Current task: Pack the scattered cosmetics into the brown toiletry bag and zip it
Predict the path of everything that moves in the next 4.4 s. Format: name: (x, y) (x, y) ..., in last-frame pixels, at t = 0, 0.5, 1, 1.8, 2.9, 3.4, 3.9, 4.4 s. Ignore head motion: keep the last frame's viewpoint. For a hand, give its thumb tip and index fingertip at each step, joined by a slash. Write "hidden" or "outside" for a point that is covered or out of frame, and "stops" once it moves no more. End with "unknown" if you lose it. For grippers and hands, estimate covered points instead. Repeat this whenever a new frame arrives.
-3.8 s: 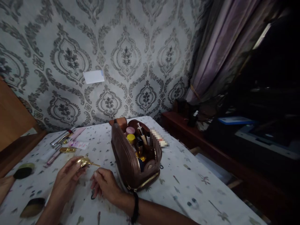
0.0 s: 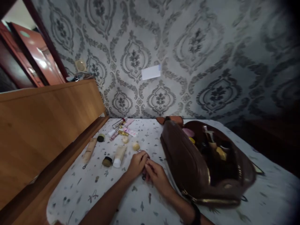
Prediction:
jar with dark green lid: (101, 137) (101, 137) (101, 137) hidden (138, 151) stops
small pale yellow jar: (136, 146) (136, 146) (133, 147) (128, 150) hidden (128, 151) stops
left hand: (147, 155)/(149, 161) (144, 154)/(147, 157) (136, 149)/(138, 148) (104, 138)/(104, 132) (138, 153)/(139, 145) (117, 140)/(119, 139) (116, 142)/(117, 142) (123, 158)/(127, 150)
right hand: (143, 163)/(145, 171) (142, 158)/(144, 163) (133, 140)/(134, 141) (129, 147)/(128, 145) (135, 138)/(132, 143) stops

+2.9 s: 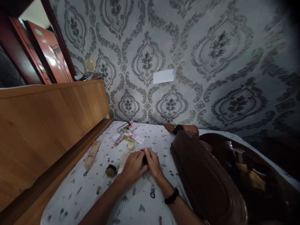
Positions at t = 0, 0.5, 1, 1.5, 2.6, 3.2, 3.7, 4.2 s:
jar with dark green lid: (145, 160) (146, 162) (146, 160) (145, 160) (147, 162) (147, 166) (147, 169) (142, 173)
left hand: (146, 164)/(147, 155) (122, 146)/(124, 145) (121, 148)/(122, 147) (129, 167)/(133, 159) (142, 165)/(148, 161) (150, 172)/(149, 159) (151, 176)/(150, 160) (145, 178)/(146, 161)
right hand: (145, 148)/(139, 151) (144, 148)/(140, 153) (144, 147)/(140, 152) (144, 147)/(140, 152) (155, 147)/(145, 148) (163, 163)/(153, 161) (157, 166)/(151, 163) (149, 179)/(148, 166)

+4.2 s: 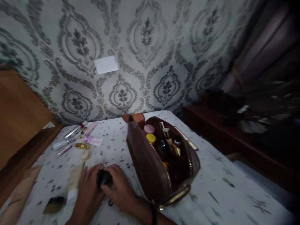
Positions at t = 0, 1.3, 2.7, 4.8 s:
jar with dark green lid: (103, 178) (105, 178) (105, 189) hidden
left hand: (104, 184)/(101, 166) (105, 183)/(102, 165) (101, 193)/(103, 174) (117, 167)/(120, 154)
right hand: (104, 187)/(101, 173) (101, 188)/(104, 171) (102, 202)/(102, 178) (102, 179)/(104, 169)

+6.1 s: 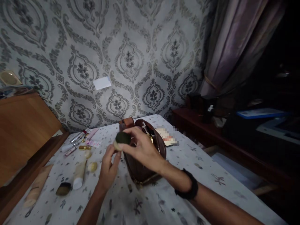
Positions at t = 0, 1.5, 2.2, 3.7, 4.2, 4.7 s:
left hand: (120, 152)/(122, 145) (136, 162)/(138, 151) stops
right hand: (118, 145)/(121, 134) (137, 142)/(132, 138) (135, 136)/(134, 139) (136, 144)/(135, 143) (137, 141)/(135, 141) (137, 140)/(135, 140)

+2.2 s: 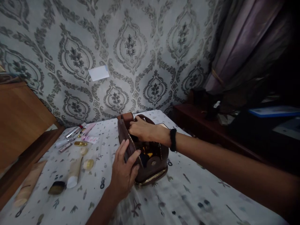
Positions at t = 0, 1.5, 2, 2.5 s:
right hand: (135, 134)/(133, 136) (136, 141)/(134, 140) (137, 139)/(135, 138) (136, 138)/(134, 137)

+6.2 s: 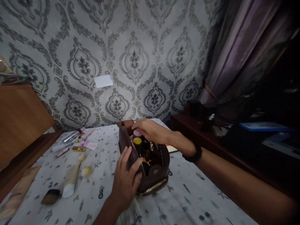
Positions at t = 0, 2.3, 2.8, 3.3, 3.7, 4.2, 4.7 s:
amber jar with black lid: (51, 197) (51, 197) (52, 196) (53, 196) (80, 191) (86, 191) (96, 188)
left hand: (135, 169)/(142, 158) (119, 172)/(117, 156) (57, 189)/(59, 178) (57, 200)/(52, 186) (86, 198)/(83, 178) (82, 189)/(90, 184) (99, 194)/(95, 174)

